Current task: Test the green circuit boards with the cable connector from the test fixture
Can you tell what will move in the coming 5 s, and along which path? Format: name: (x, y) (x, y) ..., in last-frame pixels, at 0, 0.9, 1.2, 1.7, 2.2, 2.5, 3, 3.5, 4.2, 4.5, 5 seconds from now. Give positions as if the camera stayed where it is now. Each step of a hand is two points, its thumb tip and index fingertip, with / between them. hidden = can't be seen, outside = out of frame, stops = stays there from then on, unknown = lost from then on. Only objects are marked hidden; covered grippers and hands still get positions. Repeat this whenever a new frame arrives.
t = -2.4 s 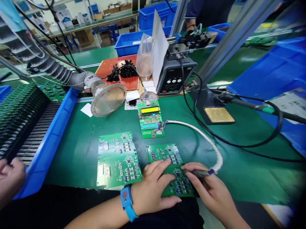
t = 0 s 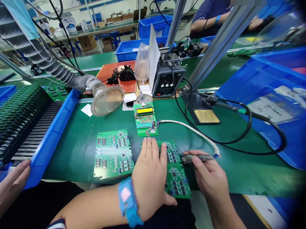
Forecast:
test connector with white wrapped cable: (200, 158) (174, 143) (174, 142) (174, 141) (174, 142) (174, 142) (174, 142) (174, 143) (187, 165) (186, 166) (184, 166)
left hand: (172, 205)/(162, 143) (167, 186)/(171, 181) (163, 182)/(170, 182) (165, 182)/(168, 181) (162, 183)/(158, 175) (162, 184)/(159, 179) (163, 188)/(157, 176) (165, 192)/(162, 168) (164, 190)/(164, 175) stops
right hand: (189, 155)/(185, 152) (167, 141)/(165, 139) (166, 142)/(165, 141) (166, 142)/(165, 141) (166, 142)/(165, 141) (166, 142)/(165, 141) (167, 143)/(165, 141) (166, 143)/(165, 142) (177, 164)/(175, 163) (176, 164)/(173, 163) (175, 165)/(172, 164)

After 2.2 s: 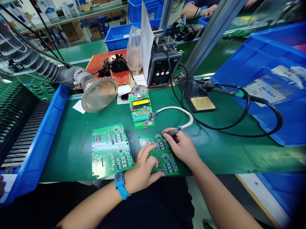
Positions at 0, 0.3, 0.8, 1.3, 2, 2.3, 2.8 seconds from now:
test connector with white wrapped cable: (173, 132) (173, 132) (173, 132) (173, 133) (187, 154) (185, 155) (184, 155)
left hand: (163, 173)/(159, 167) (163, 174)/(159, 170) (164, 178)/(157, 168) (166, 181)/(162, 159) (165, 180)/(164, 166) stops
right hand: (165, 133)/(163, 132) (165, 134)/(163, 132) (165, 134)/(163, 132) (165, 134)/(164, 133) (177, 154)/(174, 153) (176, 154)/(173, 153) (174, 155)/(172, 154)

